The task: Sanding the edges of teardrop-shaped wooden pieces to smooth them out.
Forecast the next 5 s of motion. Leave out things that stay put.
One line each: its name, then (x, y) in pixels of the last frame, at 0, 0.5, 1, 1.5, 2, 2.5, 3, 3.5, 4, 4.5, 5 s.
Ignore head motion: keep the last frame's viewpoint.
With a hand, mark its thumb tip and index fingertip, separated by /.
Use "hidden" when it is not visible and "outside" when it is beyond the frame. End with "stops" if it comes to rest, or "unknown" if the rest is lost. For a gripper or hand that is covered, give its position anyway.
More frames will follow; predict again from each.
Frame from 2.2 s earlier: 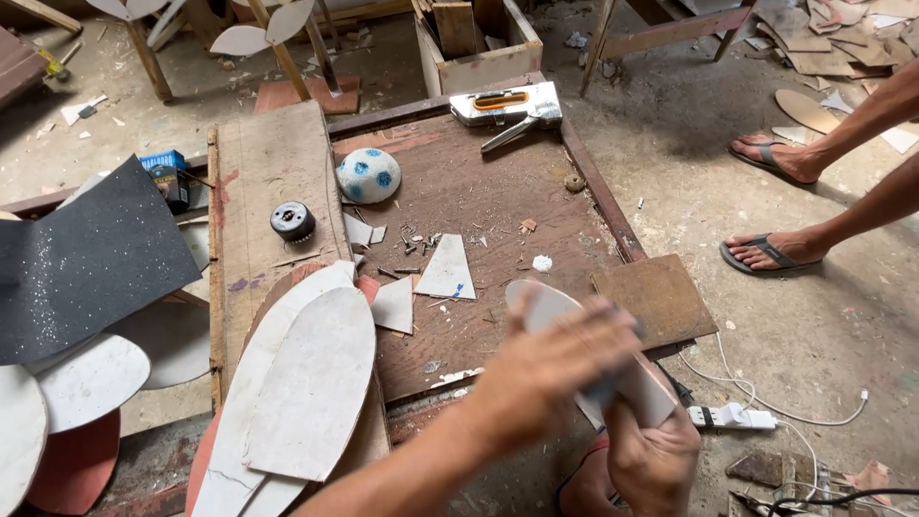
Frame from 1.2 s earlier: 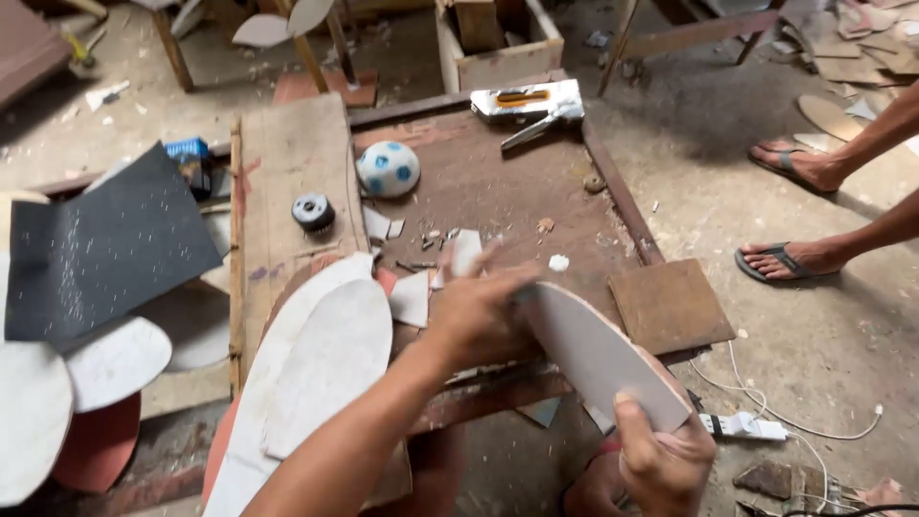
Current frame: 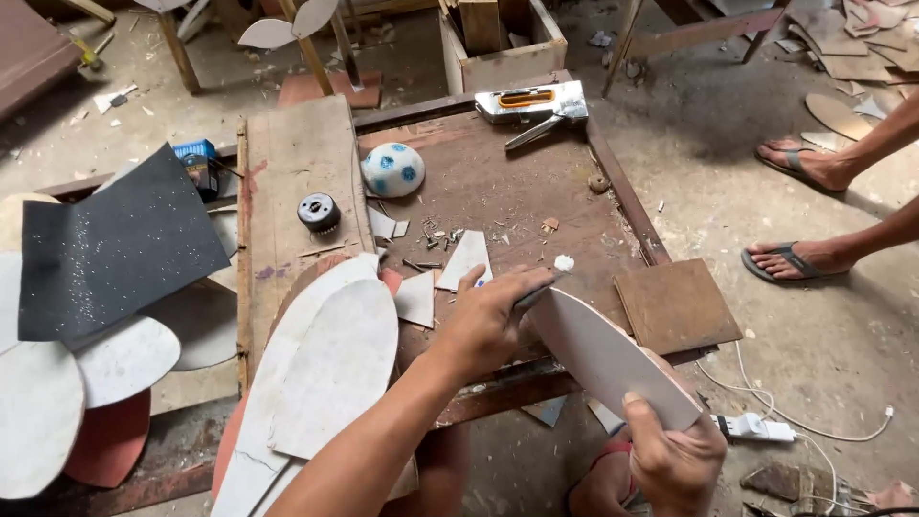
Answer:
white teardrop-shaped plywood piece: (610, 359) (609, 354) (630, 365) (648, 358) (589, 304) (634, 361) (625, 360) (618, 345) (610, 348) (616, 364) (600, 351)
small folded dark sandpaper: (534, 294) (634, 391) (624, 377) (596, 362) (511, 287) (592, 335) (573, 363) (538, 301) (631, 335) (609, 321) (503, 281)
left hand: (535, 319)/(569, 287) (605, 420)/(633, 348) (608, 400)/(628, 328) (580, 413)/(607, 361) (529, 296)/(518, 256) (573, 376)/(597, 306) (565, 423)/(584, 352) (532, 320)/(540, 267) (584, 365)/(650, 333) (560, 350)/(607, 312) (511, 289)/(535, 251)
right hand: (633, 399)/(650, 366) (705, 384)/(663, 383) (702, 417)/(707, 386) (745, 403)/(705, 365) (605, 395)/(613, 352) (721, 383)/(688, 416) (730, 400)/(700, 377) (643, 386)/(655, 370) (625, 395)/(628, 386) (623, 393)/(645, 370) (624, 385)/(640, 365)

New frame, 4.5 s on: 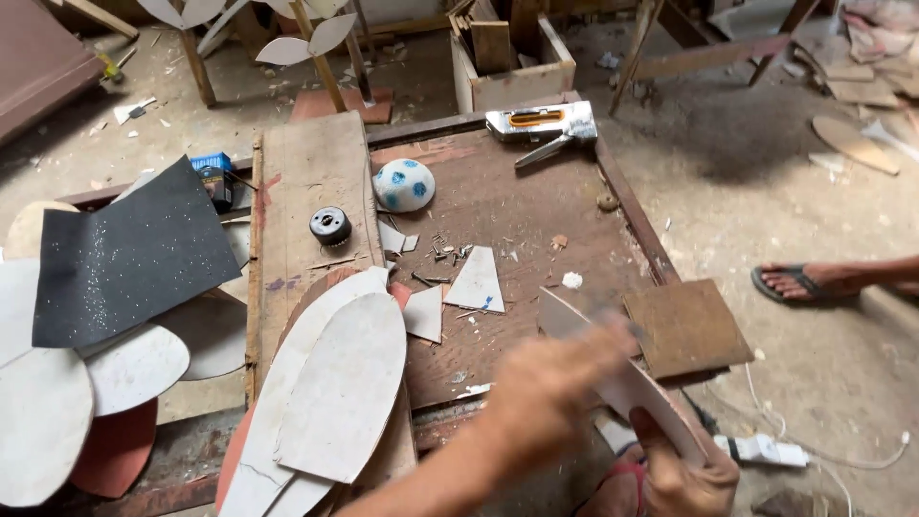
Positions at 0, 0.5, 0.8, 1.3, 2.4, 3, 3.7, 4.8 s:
white teardrop-shaped plywood piece: (625, 381) (608, 368) (614, 368) (621, 437) (583, 454) (607, 474) (579, 437) (622, 401)
small folded dark sandpaper: (617, 337) (512, 296) (513, 280) (567, 415) (552, 398) (619, 390) (550, 329) (677, 401)
left hand: (568, 366)/(616, 329) (519, 303)/(544, 267) (505, 308)/(548, 259) (545, 442)/(593, 384) (522, 439)/(560, 360) (557, 440)/(628, 388) (521, 364)/(573, 308) (600, 420)/(673, 386)
right hand: (632, 410)/(653, 388) (633, 402)/(648, 382) (639, 403)/(654, 389) (683, 400)/(699, 378) (613, 409)/(618, 389) (618, 426)/(612, 422) (610, 469)/(595, 427) (641, 460)/(657, 409)

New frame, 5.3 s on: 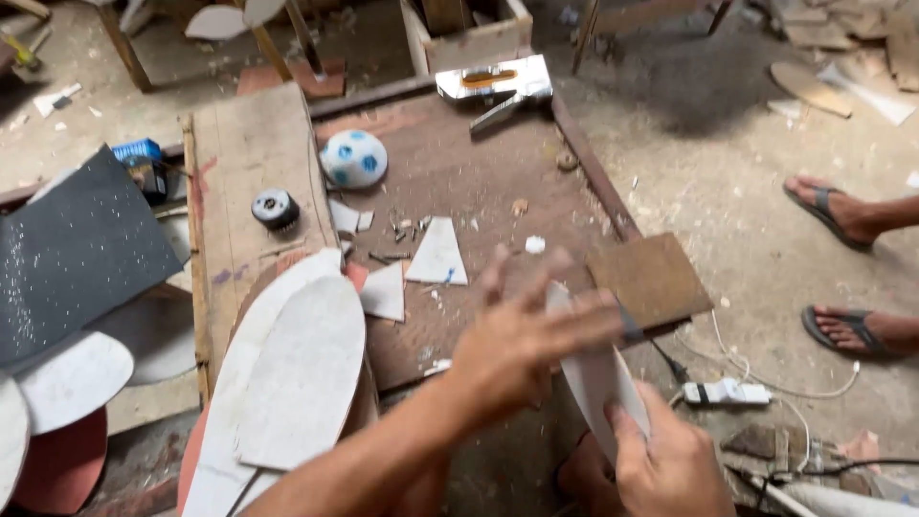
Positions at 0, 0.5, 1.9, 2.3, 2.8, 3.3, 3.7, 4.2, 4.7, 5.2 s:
white teardrop-shaped plywood piece: (597, 376) (598, 377) (571, 455) (590, 462) (628, 435) (634, 421) (587, 424) (603, 436) (615, 360) (589, 346)
small folded dark sandpaper: (620, 325) (537, 269) (580, 378) (552, 343) (517, 372) (552, 405) (580, 318) (591, 317) (508, 351) (555, 340)
left hand: (558, 357)/(638, 350) (515, 302)/(576, 272) (541, 391)/(608, 367) (540, 367)/(583, 339) (502, 392)/(546, 320) (549, 457)/(568, 384) (616, 397)/(622, 329) (608, 376)/(623, 306) (526, 352)/(534, 295) (551, 362)/(556, 299)
right hand: (620, 416)/(614, 403) (624, 412)/(626, 391) (597, 402)/(580, 372) (615, 411)/(595, 400) (672, 376)/(656, 387) (691, 367)/(680, 358) (646, 369)/(614, 382) (663, 371)/(639, 403) (693, 366)/(700, 338) (630, 381)/(642, 351)

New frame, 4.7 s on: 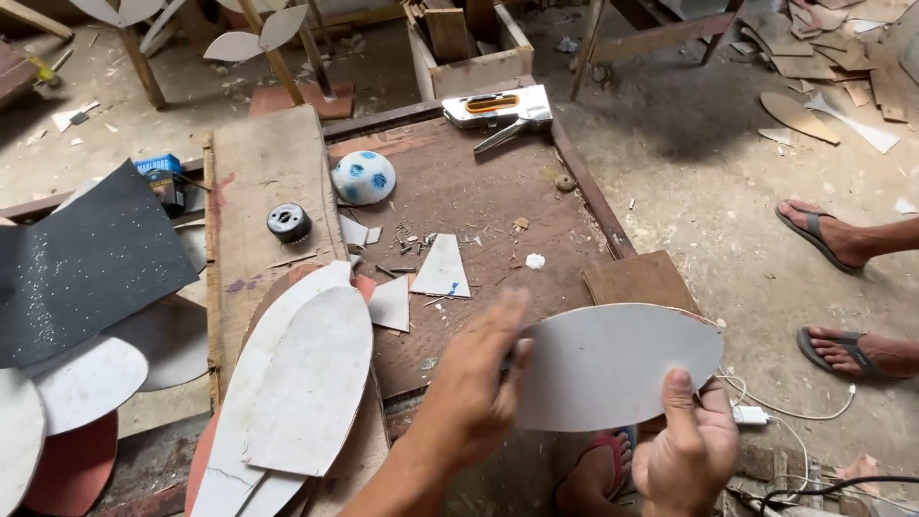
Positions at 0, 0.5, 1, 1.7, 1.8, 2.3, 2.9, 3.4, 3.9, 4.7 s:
white teardrop-shaped plywood piece: (610, 368) (586, 356) (556, 353) (575, 356) (606, 347) (698, 333) (687, 321) (536, 352) (534, 348) (518, 381)
small folded dark sandpaper: (508, 356) (554, 347) (518, 309) (461, 249) (460, 258) (486, 268) (465, 202) (526, 329) (532, 386) (488, 359)
white trapezoid offcut with blue mark: (441, 270) (441, 270) (441, 270) (415, 255) (414, 258) (396, 241) stops
small white triangular offcut: (391, 304) (391, 304) (391, 304) (382, 295) stops
left hand: (526, 357)/(533, 304) (550, 368)/(554, 308) (581, 375)/(590, 331) (458, 268)/(452, 225) (464, 292)/(457, 236) (499, 286)/(495, 241) (460, 215)/(464, 191) (525, 367)/(537, 315) (536, 439)/(542, 384) (491, 403)/(485, 354)
right hand: (684, 373)/(690, 348) (625, 389)/(636, 361) (634, 389)/(592, 350) (605, 403)/(610, 398) (633, 407)/(646, 407) (692, 398)/(709, 413) (676, 399)/(705, 370) (598, 386)/(604, 359) (598, 388)/(609, 359) (568, 396)/(573, 390)

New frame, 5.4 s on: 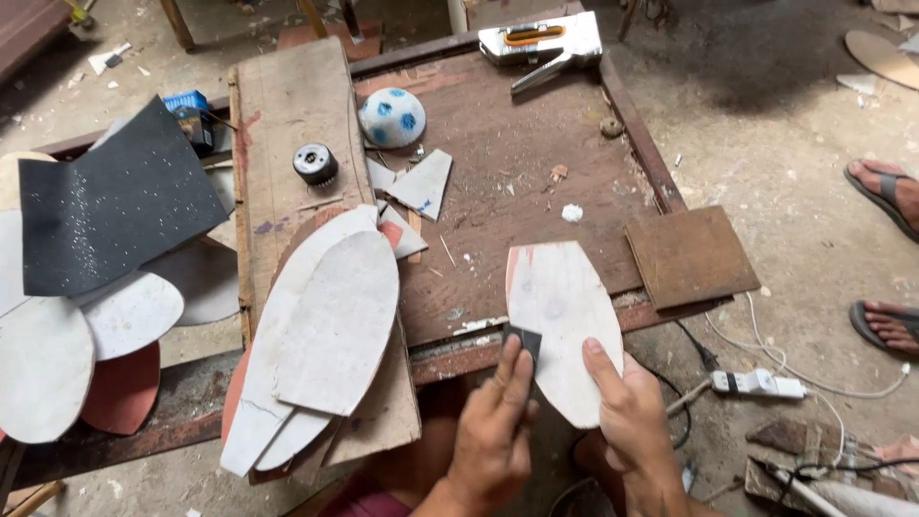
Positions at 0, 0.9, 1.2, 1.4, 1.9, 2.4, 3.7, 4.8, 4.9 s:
white teardrop-shaped plywood piece: (566, 330) (581, 330) (612, 318) (623, 306) (669, 316) (651, 308) (559, 413) (588, 410) (555, 441)
small folded dark sandpaper: (521, 349) (523, 349) (507, 376) (549, 356) (563, 381) (502, 346) (494, 339) (560, 319) (560, 331)
left hand: (531, 413)/(531, 365) (543, 423)/(554, 386) (529, 420)/(519, 384) (568, 418)/(543, 344) (561, 427)/(552, 354) (516, 396)/(493, 321) (465, 352)/(473, 328) (547, 384)/(559, 324) (556, 353)/(567, 297)
right hand: (594, 343)/(575, 345) (613, 342)/(588, 347) (639, 340)/(623, 327) (634, 351)/(622, 334) (629, 366)/(665, 343) (639, 364)/(651, 338) (786, 380)/(676, 334) (599, 389)/(594, 350) (571, 407)/(560, 371)

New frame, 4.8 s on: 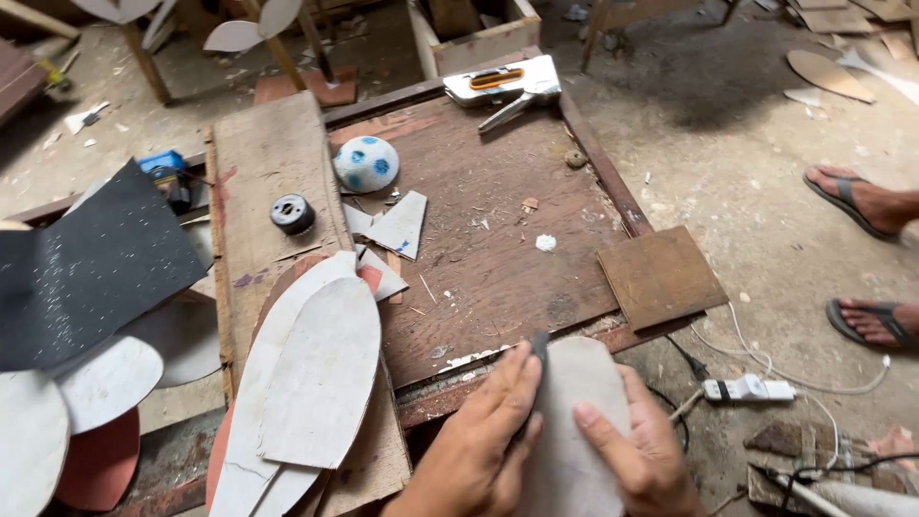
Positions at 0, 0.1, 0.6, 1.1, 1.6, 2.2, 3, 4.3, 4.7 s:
white teardrop-shaped plywood piece: (577, 438) (547, 474) (584, 451) (618, 420) (633, 395) (622, 411) (602, 420) (587, 420) (578, 416)
small folded dark sandpaper: (537, 352) (538, 364) (507, 426) (561, 384) (555, 368) (525, 408) (508, 418) (504, 421) (510, 370)
left hand: (530, 418)/(537, 356) (536, 386)/(543, 329) (517, 450)/(538, 391) (544, 456)/(554, 390) (520, 426)/(530, 365) (545, 410)/(554, 406) (544, 412)/(537, 439) (544, 409)/(538, 423) (534, 392)/(514, 373)
right hand: (585, 416)/(577, 376) (559, 438)/(546, 401) (605, 419)/(591, 379) (657, 380)/(662, 343) (684, 371)/(711, 330) (674, 385)/(690, 340) (646, 391)/(654, 350) (626, 389)/(633, 355) (606, 389)/(621, 363)

